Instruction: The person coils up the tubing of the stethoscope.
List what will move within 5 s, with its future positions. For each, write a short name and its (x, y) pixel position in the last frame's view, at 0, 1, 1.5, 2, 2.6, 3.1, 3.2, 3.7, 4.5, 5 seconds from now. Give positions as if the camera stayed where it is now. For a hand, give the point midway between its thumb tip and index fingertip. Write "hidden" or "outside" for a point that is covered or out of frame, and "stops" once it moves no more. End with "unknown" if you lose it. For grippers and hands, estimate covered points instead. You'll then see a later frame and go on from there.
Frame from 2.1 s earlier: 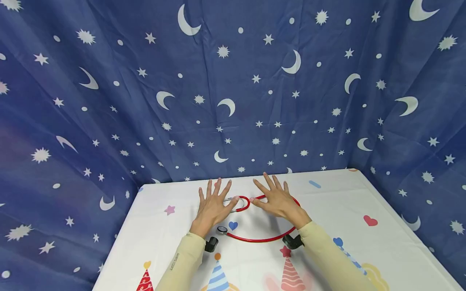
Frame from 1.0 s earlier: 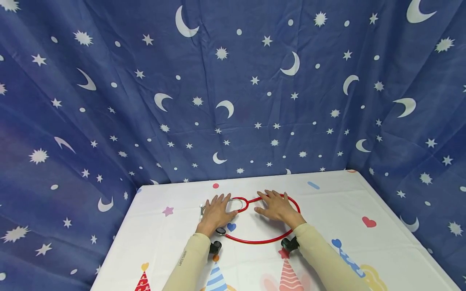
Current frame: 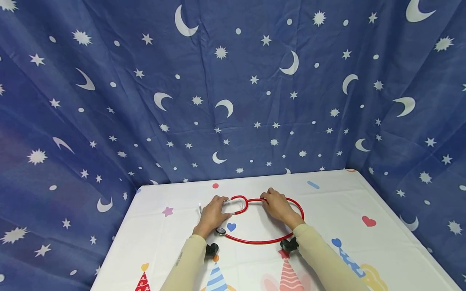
red stethoscope: (248, 202) (248, 193) (250, 192) (254, 196) (266, 208) (270, 213) (271, 213) (268, 210) (245, 187) (238, 185)
left hand: (229, 207) (229, 200) (227, 201) (231, 202) (240, 212) (246, 216) (247, 217) (248, 215) (231, 195) (224, 192)
right hand: (261, 201) (263, 190) (276, 190) (278, 186) (266, 184) (257, 187) (255, 188) (253, 195) (248, 211) (252, 216)

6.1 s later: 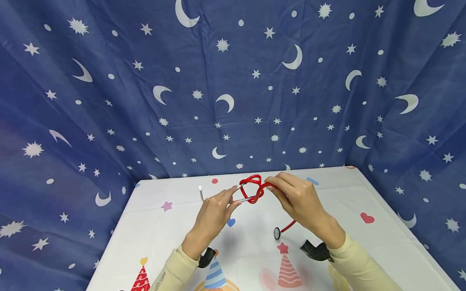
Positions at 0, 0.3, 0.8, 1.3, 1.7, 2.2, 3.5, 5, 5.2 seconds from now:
red stethoscope: (253, 190) (262, 199) (268, 209) (273, 215) (267, 206) (253, 194) (238, 184) (252, 198) (253, 200)
left hand: (239, 196) (247, 204) (253, 214) (257, 219) (252, 213) (241, 202) (227, 192) (239, 204) (240, 205)
right hand: (265, 185) (264, 183) (262, 185) (262, 192) (264, 194) (258, 204) (251, 211) (262, 201) (261, 197)

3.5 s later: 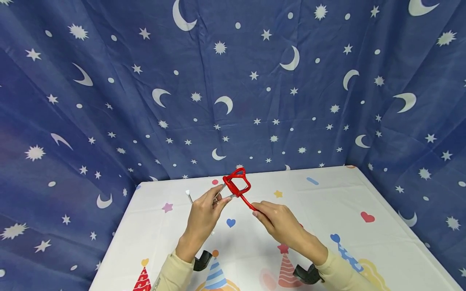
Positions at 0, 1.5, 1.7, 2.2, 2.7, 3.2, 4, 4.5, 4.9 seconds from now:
red stethoscope: (237, 184) (251, 199) (252, 200) (257, 208) (263, 217) (269, 223) (251, 201) (237, 188) (233, 185)
left hand: (226, 193) (238, 205) (239, 205) (244, 211) (248, 220) (254, 227) (239, 209) (229, 199) (225, 196)
right hand: (251, 212) (260, 201) (260, 197) (255, 196) (257, 204) (262, 205) (260, 202) (255, 209) (255, 215)

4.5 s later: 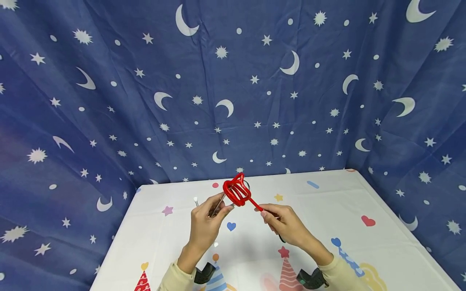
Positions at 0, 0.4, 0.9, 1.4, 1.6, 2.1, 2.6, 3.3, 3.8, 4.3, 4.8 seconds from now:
red stethoscope: (237, 191) (233, 188) (235, 189) (239, 193) (240, 195) (242, 196) (246, 197) (249, 198) (252, 199) (252, 202) (252, 204)
left hand: (230, 202) (226, 199) (227, 199) (229, 201) (230, 201) (232, 202) (236, 203) (240, 206) (243, 208) (243, 209) (244, 212)
right hand: (256, 212) (256, 218) (254, 222) (252, 230) (251, 231) (250, 236) (259, 227) (262, 219) (260, 216) (258, 214) (257, 213)

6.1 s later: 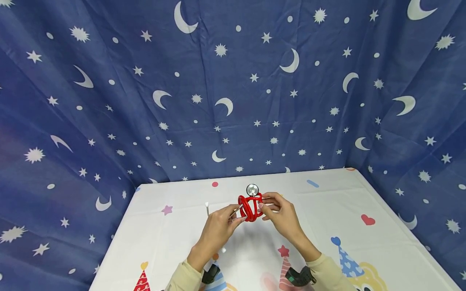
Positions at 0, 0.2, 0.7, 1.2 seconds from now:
red stethoscope: (250, 206) (249, 207) (249, 212) (248, 216)
left hand: (242, 214) (241, 215) (238, 219) (238, 223)

